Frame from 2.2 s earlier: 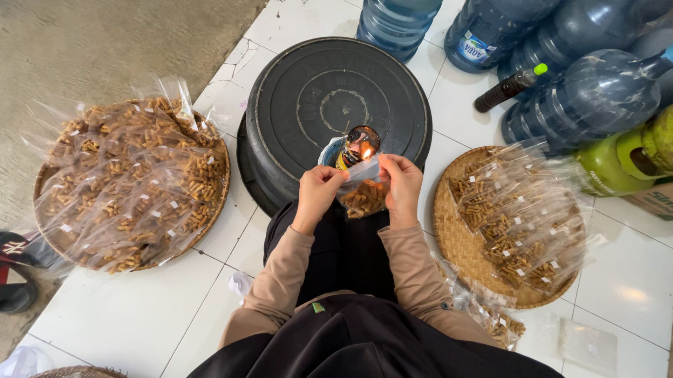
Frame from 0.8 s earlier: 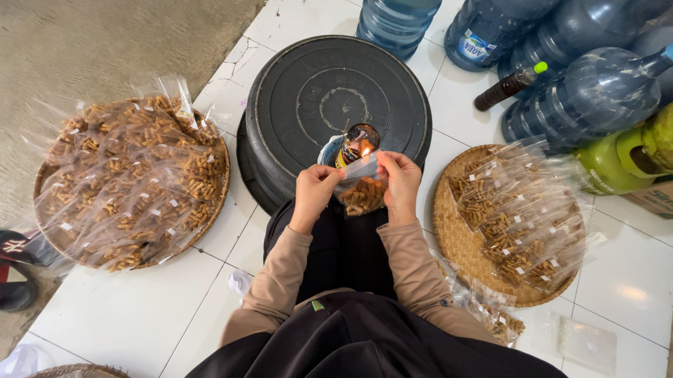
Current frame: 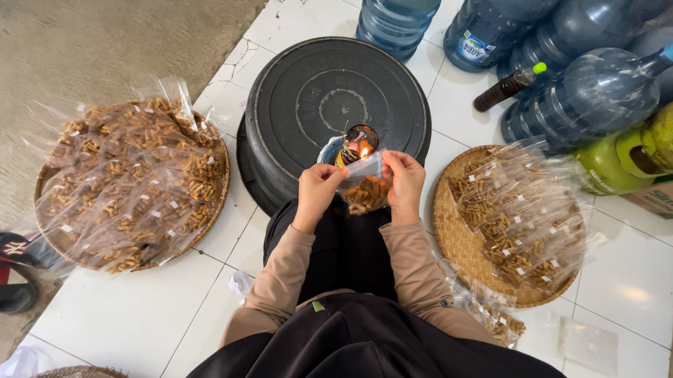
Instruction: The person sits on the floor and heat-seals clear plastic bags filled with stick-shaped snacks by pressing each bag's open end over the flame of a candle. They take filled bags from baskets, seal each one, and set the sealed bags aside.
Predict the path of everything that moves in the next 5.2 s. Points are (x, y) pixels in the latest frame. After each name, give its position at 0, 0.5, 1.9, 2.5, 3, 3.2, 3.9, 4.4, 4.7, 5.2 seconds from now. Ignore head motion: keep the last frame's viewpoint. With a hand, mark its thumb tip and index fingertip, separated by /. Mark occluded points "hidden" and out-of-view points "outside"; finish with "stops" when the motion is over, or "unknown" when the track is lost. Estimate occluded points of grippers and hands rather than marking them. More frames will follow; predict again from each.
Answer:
clear plastic bag of stick snacks: (365, 187) (365, 187) (411, 237) (390, 218) (369, 201) (375, 208) (408, 236) (404, 251) stops
left hand: (345, 169)/(342, 172) (344, 169)/(340, 171) (368, 245)/(366, 244) (362, 201)/(359, 206) (349, 184)/(347, 186) (364, 214)/(359, 192) (395, 253)/(402, 248) (396, 279)/(413, 275) (397, 285)/(414, 281) (395, 290)/(414, 290)
right hand: (388, 153)/(388, 154) (388, 153)/(388, 155) (457, 238)/(460, 235) (425, 189)/(425, 187) (398, 170)/(397, 172) (411, 190)/(410, 194) (431, 245)/(437, 246) (443, 256)/(450, 262) (445, 264)/(459, 269) (447, 276)/(459, 278)

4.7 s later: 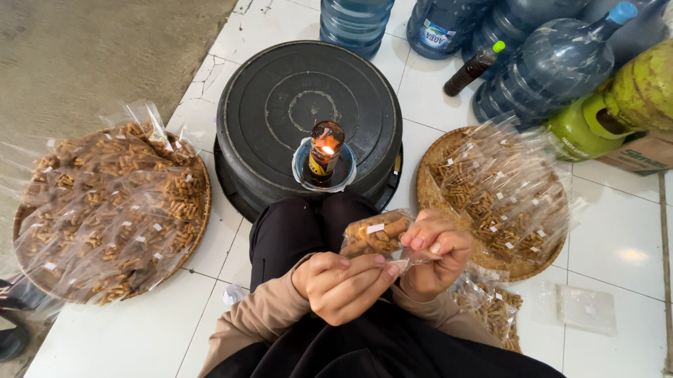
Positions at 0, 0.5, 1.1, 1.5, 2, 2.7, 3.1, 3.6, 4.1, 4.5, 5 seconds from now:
clear plastic bag of stick snacks: (376, 236) (375, 237) (376, 233) (353, 221) (354, 210) (347, 193) (348, 190) (350, 188) stops
left hand: (375, 272)/(390, 264) (374, 277)/(392, 273) (376, 225)/(369, 219) (351, 197)/(350, 195) (333, 190)/(334, 189) (318, 175)/(320, 174) (319, 172)/(322, 172) stops
right hand: (421, 244)/(436, 247) (423, 255)/(436, 256) (412, 208)/(414, 208) (377, 197)/(368, 190) (372, 180)/(367, 180) (357, 159)/(353, 162) (357, 156)/(354, 159) (360, 155)/(357, 158) (363, 153)/(360, 156) stops

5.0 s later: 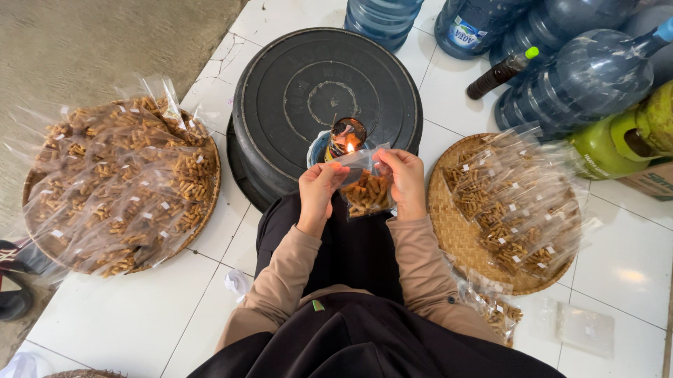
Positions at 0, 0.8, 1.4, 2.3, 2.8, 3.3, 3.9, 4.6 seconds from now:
clear plastic bag of stick snacks: (367, 184) (370, 183) (374, 182) (378, 182) (384, 182) (386, 181) (383, 181) (379, 181)
left hand: (334, 164)/(338, 165) (338, 163)/(342, 165) (341, 161)/(345, 164) (349, 159)/(352, 162) (355, 159)/(359, 162) (358, 159)/(363, 160) (356, 159)/(360, 160) (350, 158)/(354, 160)
right hand: (382, 151)/(379, 155) (387, 150)/(384, 153) (391, 148)/(389, 150) (399, 148)/(397, 149) (406, 149)/(404, 150) (410, 149)/(407, 150) (407, 148)/(405, 150) (402, 147)/(400, 149)

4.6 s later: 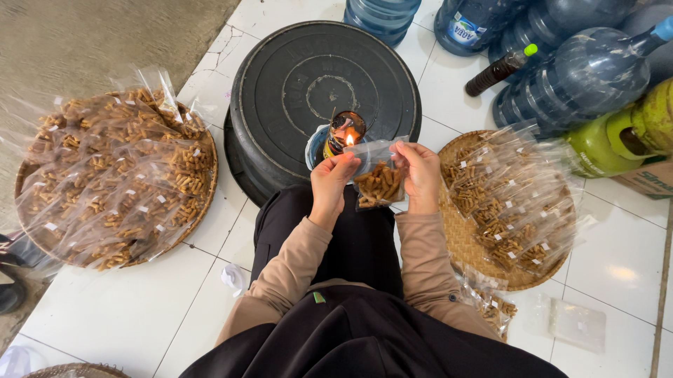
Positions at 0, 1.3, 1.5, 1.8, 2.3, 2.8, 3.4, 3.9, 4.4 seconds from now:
clear plastic bag of stick snacks: (377, 176) (367, 176) (366, 177) (361, 176) (358, 179) (354, 182) (337, 207) (350, 252) (368, 292)
left hand: (348, 153)/(352, 155) (336, 155)/(340, 159) (335, 156)/(339, 160) (331, 157)/(336, 160) (326, 159)/(332, 163) (322, 162)/(327, 165) (309, 199)/(312, 199) (345, 276)/(297, 183) (378, 281)/(340, 225)
right hand: (400, 143)/(398, 145) (388, 141)/(386, 143) (387, 140)/(385, 142) (384, 141)/(381, 143) (379, 142)/(377, 145) (374, 143)/(372, 145) (371, 181)/(365, 179) (399, 220)/(396, 217) (409, 245)/(408, 237)

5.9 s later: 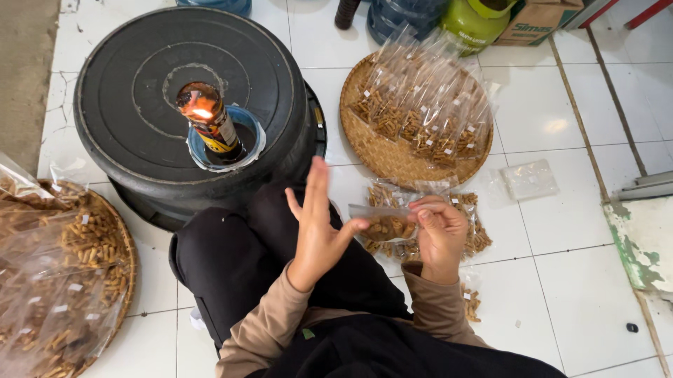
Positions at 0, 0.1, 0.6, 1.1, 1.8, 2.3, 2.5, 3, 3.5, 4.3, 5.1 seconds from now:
clear plastic bag of stick snacks: (384, 224) (383, 221) (423, 213) (415, 209) (415, 209) hidden hidden hidden hidden hidden hidden
clear plastic bag of stick snacks: (469, 134) (469, 134) (469, 134) (476, 128) (424, 126) (277, 193) (293, 213) (290, 227) (280, 212) (266, 209) (251, 224)
left hand: (361, 221)/(326, 177) (358, 213)/(364, 205) (324, 201)/(319, 182) (326, 205)/(322, 191) (370, 212)/(348, 171) (313, 196)/(258, 160) (242, 232)/(240, 167) (272, 206)/(243, 177) (279, 177)/(247, 185) (233, 179)/(215, 174) (237, 198)/(223, 197)
right hand: (422, 212)/(418, 209) (421, 213)/(418, 210) (421, 209)/(424, 210) (459, 128)/(473, 108) (440, 133)/(443, 133) (371, 171)/(381, 119) (306, 142)/(260, 127) (294, 149)/(251, 142) (314, 129)/(279, 127) (307, 145)/(311, 121) (284, 157)/(281, 155)

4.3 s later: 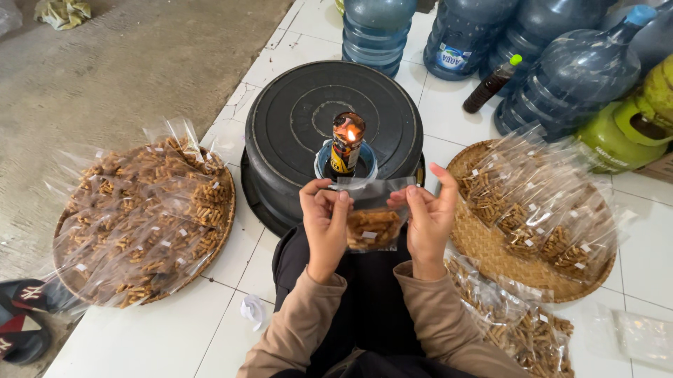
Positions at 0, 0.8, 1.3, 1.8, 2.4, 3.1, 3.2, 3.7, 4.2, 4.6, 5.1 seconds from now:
clear plastic bag of stick snacks: (372, 220) (363, 224) (358, 254) (358, 263) (359, 264) (354, 266) (352, 267) (354, 273) (359, 280) (366, 289) (365, 285)
left hand: (343, 194)/(332, 184) (343, 208)/(334, 202) (335, 223)/(339, 220) (352, 214)/(353, 219) (351, 215)/(350, 219) (336, 221)/(335, 220) (334, 224)/(332, 221) (330, 230)/(327, 230) (347, 239)/(342, 240) (334, 259)/(341, 258) (380, 247)/(368, 245)
right hand: (414, 190)/(425, 171) (393, 191)/(391, 188) (379, 215)/(380, 219) (368, 214)/(371, 217) (356, 216)/(358, 214) (356, 217)/(357, 215) (352, 217)/(355, 215) (352, 223)/(354, 221) (359, 229)/(359, 228) (380, 240)/(378, 240) (383, 237)/(381, 237)

